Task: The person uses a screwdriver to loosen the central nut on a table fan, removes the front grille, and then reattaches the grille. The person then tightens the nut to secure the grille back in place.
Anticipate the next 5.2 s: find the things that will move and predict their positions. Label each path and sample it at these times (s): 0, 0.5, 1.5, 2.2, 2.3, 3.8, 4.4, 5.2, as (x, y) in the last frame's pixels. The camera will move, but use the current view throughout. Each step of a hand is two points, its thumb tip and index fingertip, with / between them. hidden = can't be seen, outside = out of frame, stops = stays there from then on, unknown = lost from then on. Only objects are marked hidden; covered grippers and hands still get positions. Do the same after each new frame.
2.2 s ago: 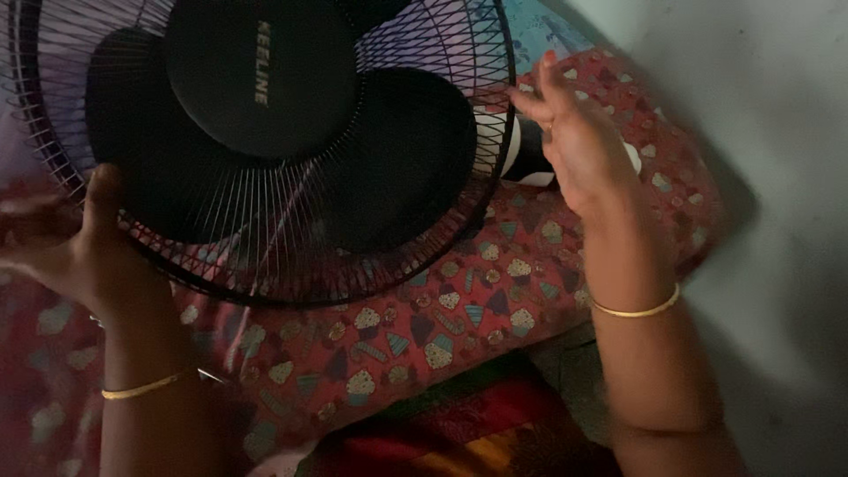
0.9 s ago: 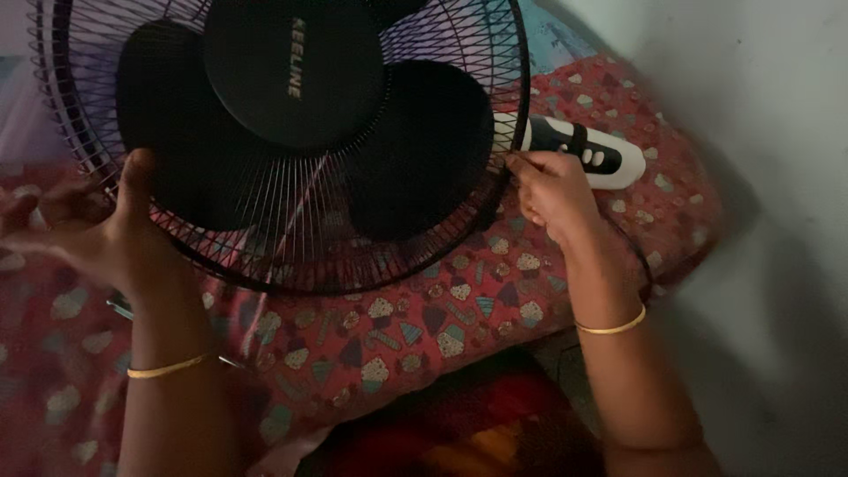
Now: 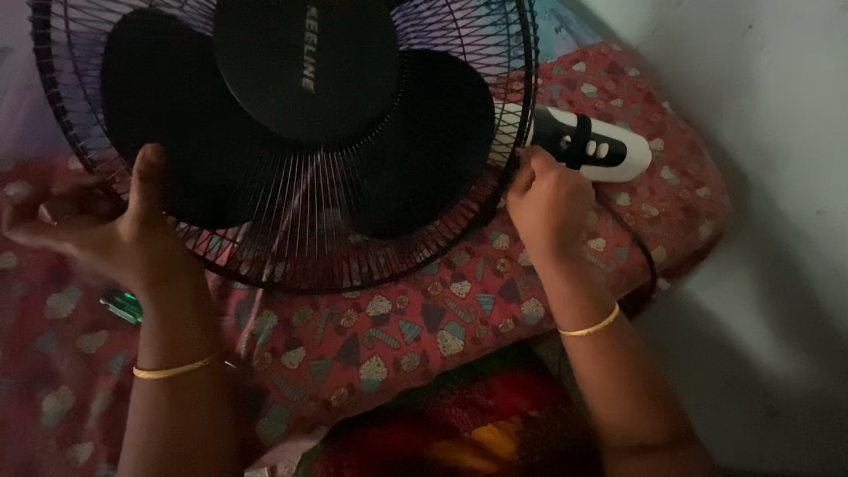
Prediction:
black wire front fan grille with KEELINE badge: (306, 60) (304, 56) (292, 67) (293, 80) (293, 82) (310, 98) (309, 82) (302, 76)
left hand: (157, 185)/(37, 191) (167, 190)/(19, 206) (136, 194)/(116, 196) (175, 201)/(123, 208) (165, 196)/(99, 207) (492, 287)/(479, 215) (462, 280)/(468, 216) (462, 281)/(462, 211)
right hand: (534, 158)/(529, 154) (533, 166)/(531, 153) (526, 152)/(525, 159) (517, 163)/(509, 150) (518, 164)/(509, 145) (525, 150)/(516, 142) (516, 163)/(500, 164) (514, 168)/(496, 184)

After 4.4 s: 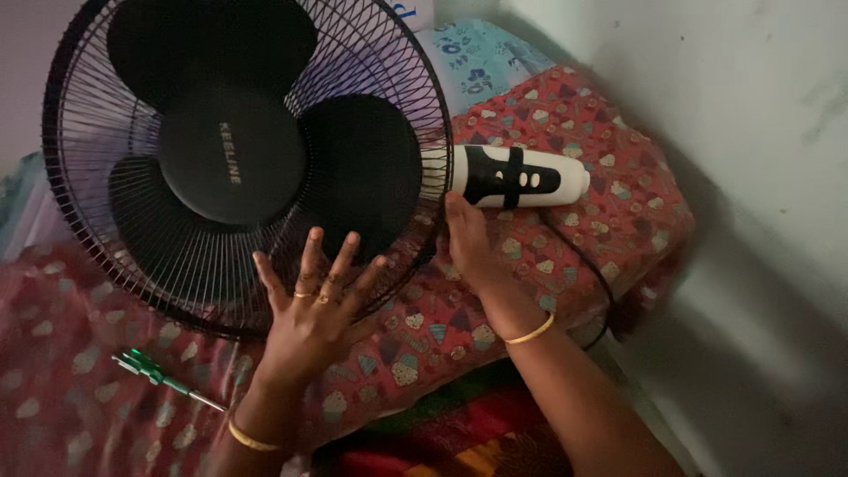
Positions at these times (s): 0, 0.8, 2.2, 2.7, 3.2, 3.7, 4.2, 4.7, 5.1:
black wire front fan grille with KEELINE badge: (232, 154) (217, 152) (219, 134) (211, 129) (212, 124) (218, 123) (212, 120) (236, 118) (239, 121)
left hand: (390, 318)/(384, 259) (385, 321)/(373, 256) (320, 281)/(361, 253) (302, 291)/(358, 255) (310, 293)/(357, 254) (298, 279)/(252, 253) (235, 267)/(142, 276) (194, 287)/(191, 284) (104, 272)/(128, 256)
right hand: (451, 197)/(445, 197) (447, 202)/(436, 218) (410, 235)/(421, 271) (407, 260)/(400, 261) (403, 259)/(397, 259) (400, 257)/(406, 267) (400, 247)/(411, 277) (409, 233)/(414, 268) (411, 232)/(430, 238)

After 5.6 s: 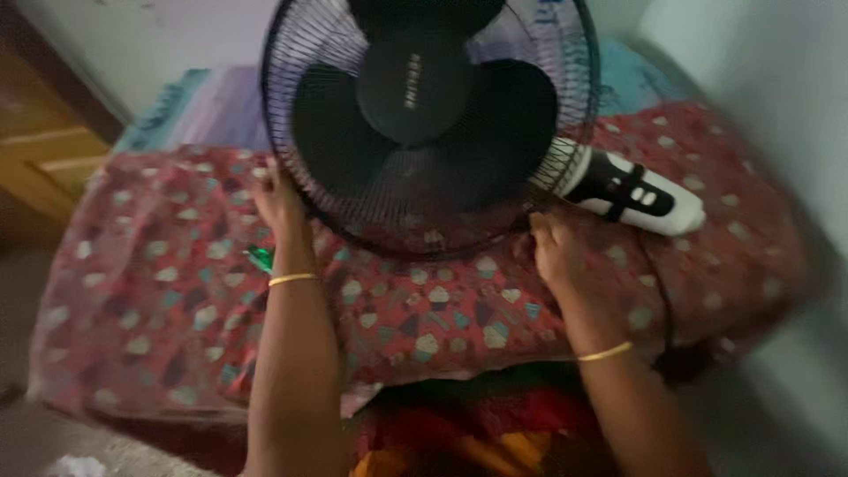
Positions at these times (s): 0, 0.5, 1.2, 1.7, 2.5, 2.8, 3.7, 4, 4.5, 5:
black wire front fan grille with KEELINE badge: (415, 83) (408, 82) (408, 79) (413, 76) (439, 88) (435, 77) (420, 83) (414, 76) (418, 85) (406, 79)
left hand: (269, 154)/(283, 170) (480, 260)/(517, 204) (494, 249)/(515, 199) (463, 221)/(512, 189) (514, 246)/(521, 152) (498, 228)/(508, 143) (514, 122)/(475, 57) (513, 147)/(478, 84) (517, 157)/(482, 95) (311, 180)/(286, 172)
right hand: (534, 217)/(539, 238) (534, 217)/(525, 223) (523, 232)/(519, 234) (517, 234)/(515, 234) (517, 241)/(520, 252) (519, 239)/(517, 237) (510, 235)/(523, 257) (514, 234)/(524, 252) (510, 237)/(520, 255) (545, 221)/(535, 216)

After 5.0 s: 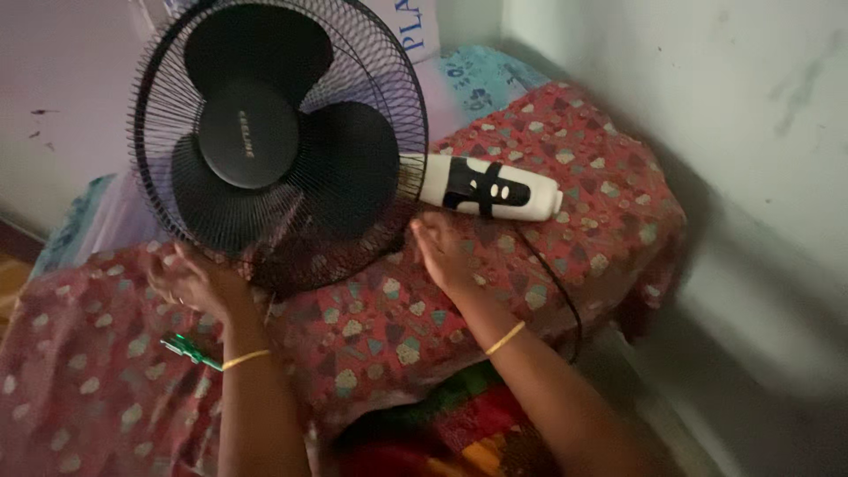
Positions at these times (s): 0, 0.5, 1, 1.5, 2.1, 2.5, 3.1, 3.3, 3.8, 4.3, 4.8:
left hand: (185, 245)/(162, 244) (167, 258)/(197, 243) (182, 245)/(195, 243) (196, 239)/(173, 238) (207, 232)/(162, 243) (219, 230)/(170, 249) (216, 230)/(162, 248) (219, 236)/(180, 243) (234, 234)/(177, 246) (242, 235)/(177, 249) (236, 236)/(172, 251)
right hand: (417, 224)/(413, 222) (422, 154)/(438, 126) (403, 116)/(414, 124) (393, 110)/(412, 117) (388, 111)/(415, 132) (365, 125)/(407, 86) (362, 124)/(406, 83) (364, 125)/(412, 81) (356, 134)/(407, 81) (363, 145)/(406, 93) (372, 153)/(411, 102)

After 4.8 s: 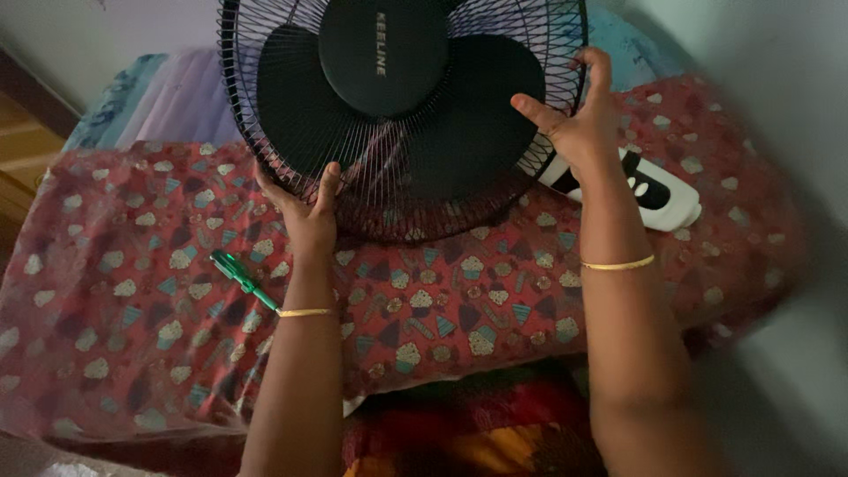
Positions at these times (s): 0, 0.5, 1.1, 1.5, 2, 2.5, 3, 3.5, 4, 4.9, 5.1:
black wire front fan grille with KEELINE badge: (383, 52) (396, 55) (382, 53) (382, 47) (399, 72) (389, 53) (389, 51) (376, 43) (387, 46) (376, 48) (378, 44)
left hand: (334, 167)/(255, 165) (344, 179)/(269, 155) (317, 165)/(244, 146) (362, 178)/(271, 138) (331, 169)/(258, 152) (362, 182)/(258, 142) (363, 184)/(252, 148) (359, 173)/(263, 142) (365, 182)/(269, 136) (371, 191)/(272, 139) (370, 190)/(270, 135)
right hand: (516, 107)/(576, 56) (521, 107)/(583, 58) (496, 145)/(555, 109) (484, 159)/(543, 133) (515, 168)/(561, 147) (474, 203)/(560, 118) (479, 187)/(541, 94) (544, 124)/(613, 63) (549, 137)/(582, 76) (501, 145)/(573, 75) (506, 145)/(576, 73)

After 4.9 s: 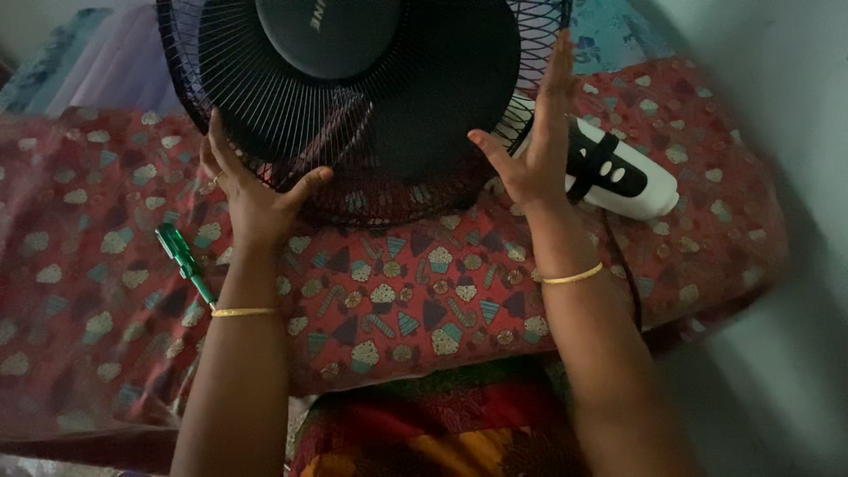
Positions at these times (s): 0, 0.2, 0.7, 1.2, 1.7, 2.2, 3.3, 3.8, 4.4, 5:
left hand: (330, 180)/(211, 118) (329, 178)/(208, 115) (327, 179)/(214, 109) (324, 180)/(202, 111) (318, 186)/(202, 117) (312, 168)/(191, 110) (320, 163)/(194, 100) (325, 166)/(201, 99) (321, 167)/(198, 100) (315, 158)/(197, 95)
right hand: (472, 133)/(553, 55) (478, 133)/(557, 52) (478, 128)/(558, 54) (478, 132)/(558, 59) (480, 140)/(555, 63) (474, 130)/(556, 54) (489, 105)/(522, 66) (490, 101)/(531, 63) (510, 97)/(532, 68) (554, 90)/(540, 75)

